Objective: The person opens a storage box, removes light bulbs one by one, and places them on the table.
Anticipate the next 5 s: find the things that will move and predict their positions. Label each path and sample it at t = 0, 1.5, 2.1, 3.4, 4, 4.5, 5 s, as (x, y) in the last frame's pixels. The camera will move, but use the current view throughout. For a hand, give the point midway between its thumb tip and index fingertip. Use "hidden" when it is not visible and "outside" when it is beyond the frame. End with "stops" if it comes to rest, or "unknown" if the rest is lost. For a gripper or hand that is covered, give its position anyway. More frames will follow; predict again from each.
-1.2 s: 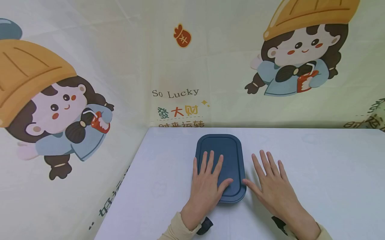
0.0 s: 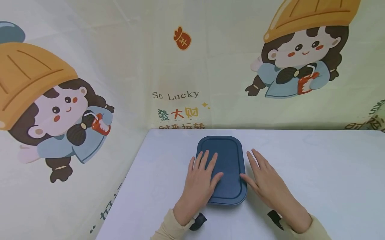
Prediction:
dark blue box lid: (220, 168) (220, 169) (220, 168) (220, 168) (220, 166) (218, 165) (210, 165)
left hand: (220, 165) (198, 158) (197, 158) (198, 159) (197, 157) (194, 155) (188, 155)
right hand: (246, 165) (243, 163) (243, 162) (244, 162) (243, 160) (242, 159) (235, 159)

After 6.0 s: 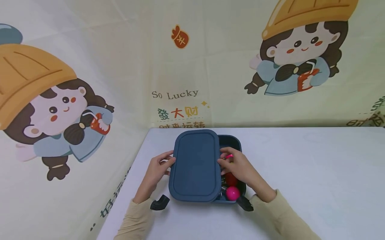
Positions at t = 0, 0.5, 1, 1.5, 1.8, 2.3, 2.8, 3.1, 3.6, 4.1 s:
dark blue box lid: (196, 164) (189, 165) (184, 166) (177, 168) (173, 169) (168, 169) (164, 172) (163, 173) (160, 172) (157, 172)
left hand: (174, 156) (168, 157) (163, 159) (156, 161) (153, 162) (148, 163) (146, 167) (145, 167) (143, 167) (140, 168)
right hand: (219, 157) (213, 158) (206, 159) (198, 160) (194, 162) (187, 163) (181, 169) (178, 172) (175, 170) (173, 172)

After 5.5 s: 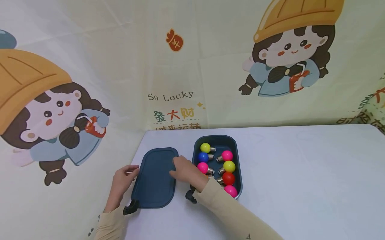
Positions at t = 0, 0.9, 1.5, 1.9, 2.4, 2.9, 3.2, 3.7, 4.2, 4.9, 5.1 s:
left hand: (136, 170) (151, 162) (174, 159) (187, 160) (191, 162) (192, 163) stops
right hand: (170, 170) (187, 167) (202, 168) (213, 167) (216, 165) (217, 158) (214, 155) (210, 151) (208, 147) stops

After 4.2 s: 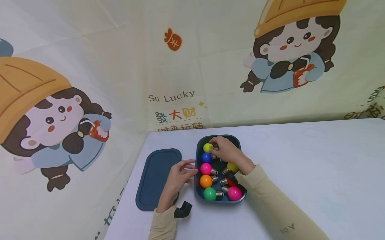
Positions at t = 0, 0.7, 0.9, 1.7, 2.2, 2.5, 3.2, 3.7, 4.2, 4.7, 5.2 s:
yellow light bulb: (209, 148) (208, 148) (208, 148) (208, 148) (206, 145) (209, 144) (225, 143) (238, 145) (249, 149) (254, 150) (257, 155)
right hand: (210, 148) (210, 146) (210, 148) (212, 148) (210, 145) (213, 145) (230, 145) (243, 146) (254, 151) (259, 152) (262, 156)

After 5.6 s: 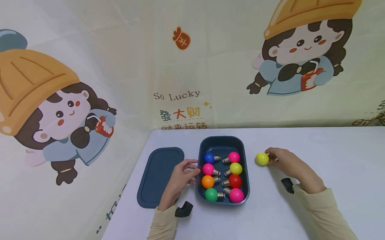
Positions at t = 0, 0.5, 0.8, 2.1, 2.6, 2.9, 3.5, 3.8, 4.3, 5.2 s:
pink light bulb: (233, 157) (233, 157) (233, 157) (233, 157) (232, 157) (231, 157) (231, 156) (230, 153) (239, 146) (275, 150)
right hand: (269, 161) (266, 155) (257, 152) (231, 157) (230, 160) (229, 160) (229, 160) (228, 157) (238, 152) (274, 155)

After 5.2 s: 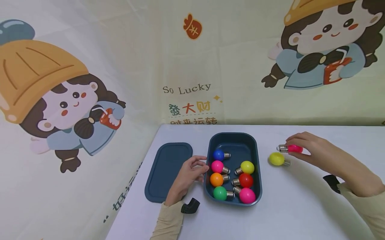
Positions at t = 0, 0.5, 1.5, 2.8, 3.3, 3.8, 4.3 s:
pink light bulb: (292, 149) (309, 157) (309, 162) hidden (310, 162) stops
right hand: (291, 154) (307, 163) (307, 167) (256, 145) (236, 145) (225, 150) (218, 153)

